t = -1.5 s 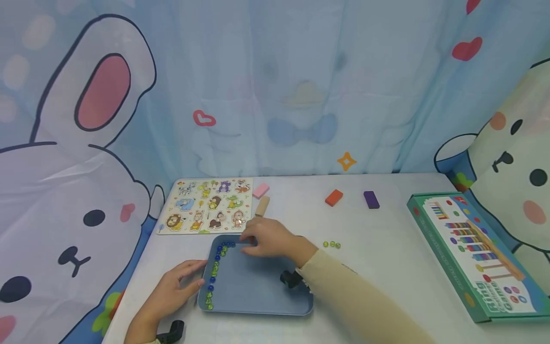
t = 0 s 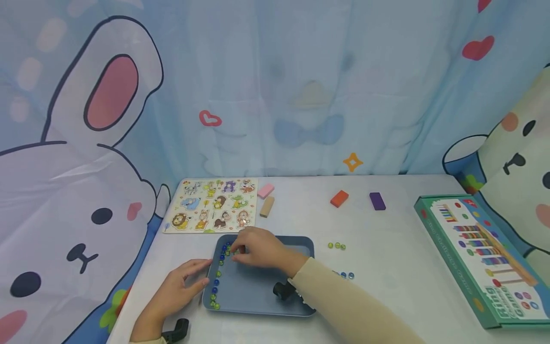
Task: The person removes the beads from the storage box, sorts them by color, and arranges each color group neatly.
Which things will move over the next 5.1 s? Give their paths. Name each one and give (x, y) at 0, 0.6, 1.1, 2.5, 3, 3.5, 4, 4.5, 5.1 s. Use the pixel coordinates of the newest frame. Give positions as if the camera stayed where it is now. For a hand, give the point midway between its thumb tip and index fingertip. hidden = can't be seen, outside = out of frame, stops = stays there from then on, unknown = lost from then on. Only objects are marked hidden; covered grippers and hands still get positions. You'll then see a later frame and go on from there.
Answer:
green glass bead: (232, 254) (278, 233) (322, 228) (350, 247) stops
green glass bead: hidden hidden hidden hidden hidden (218, 273) (219, 274) (230, 252) (282, 230)
right hand: (240, 257) (284, 236) (329, 232) (357, 239) (290, 240) (238, 265) (227, 276) (238, 255) (289, 232)

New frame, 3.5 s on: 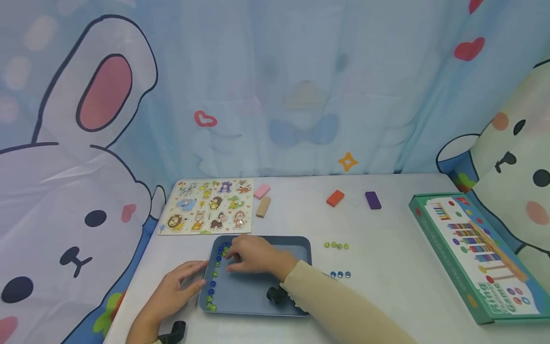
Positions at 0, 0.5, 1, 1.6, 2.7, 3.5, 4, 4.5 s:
green glass bead: (215, 274) (216, 275) (227, 253) (278, 230) (352, 244) stops
right hand: (234, 266) (223, 278) (235, 256) (286, 232) (361, 245) (360, 240) (292, 236) (231, 282)

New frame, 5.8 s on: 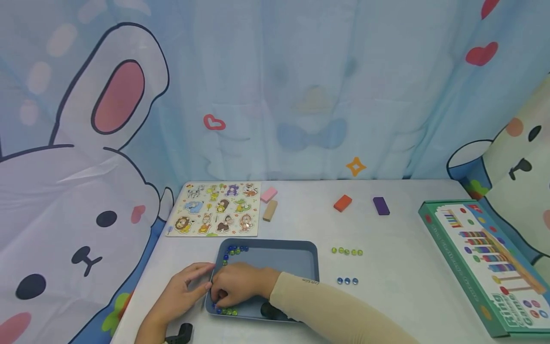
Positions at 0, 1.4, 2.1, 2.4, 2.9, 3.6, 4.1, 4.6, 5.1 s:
blue glass bead: (217, 298) (315, 239) (362, 270) (363, 277) stops
right hand: (225, 305) (324, 243) (372, 273) (371, 279) (373, 264) (248, 275) (226, 305) (227, 309) (230, 310)

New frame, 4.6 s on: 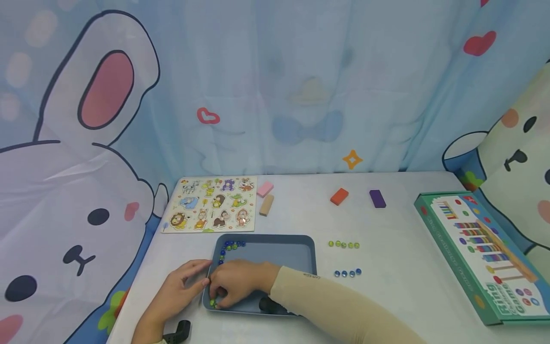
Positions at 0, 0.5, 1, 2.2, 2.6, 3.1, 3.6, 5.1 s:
green glass bead: (217, 306) (217, 305) (235, 267) (362, 239) (362, 244) stops
green glass bead: hidden hidden (212, 301) (212, 301) (212, 301) (212, 301) (212, 301) (231, 266)
right hand: (224, 304) (228, 306) (243, 269) (369, 240) (371, 245) (367, 235) (281, 242) (240, 269)

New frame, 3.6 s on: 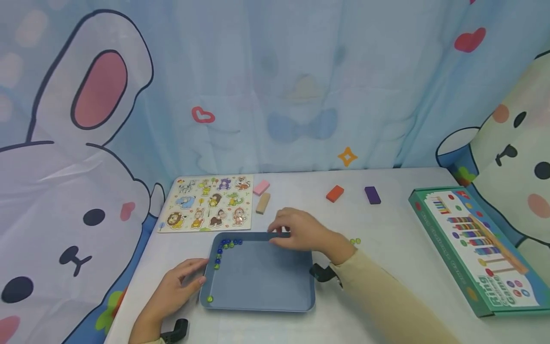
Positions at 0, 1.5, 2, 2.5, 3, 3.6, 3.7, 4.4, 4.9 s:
green glass bead: (210, 299) (228, 264) (270, 231) (340, 221) (363, 236) (364, 241) stops
right hand: (278, 239) (237, 267) (280, 234) (347, 225) (372, 238) (374, 236) (371, 231) (258, 244) (228, 265)

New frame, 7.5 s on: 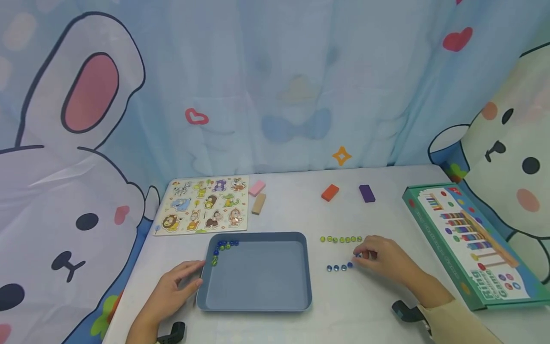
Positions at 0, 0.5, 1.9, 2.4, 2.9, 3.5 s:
green glass bead: (214, 263) (214, 263) (214, 263) (213, 264) (215, 258) (254, 231)
right hand: (362, 258) (360, 265) (244, 250) (221, 266) (223, 260) (262, 235)

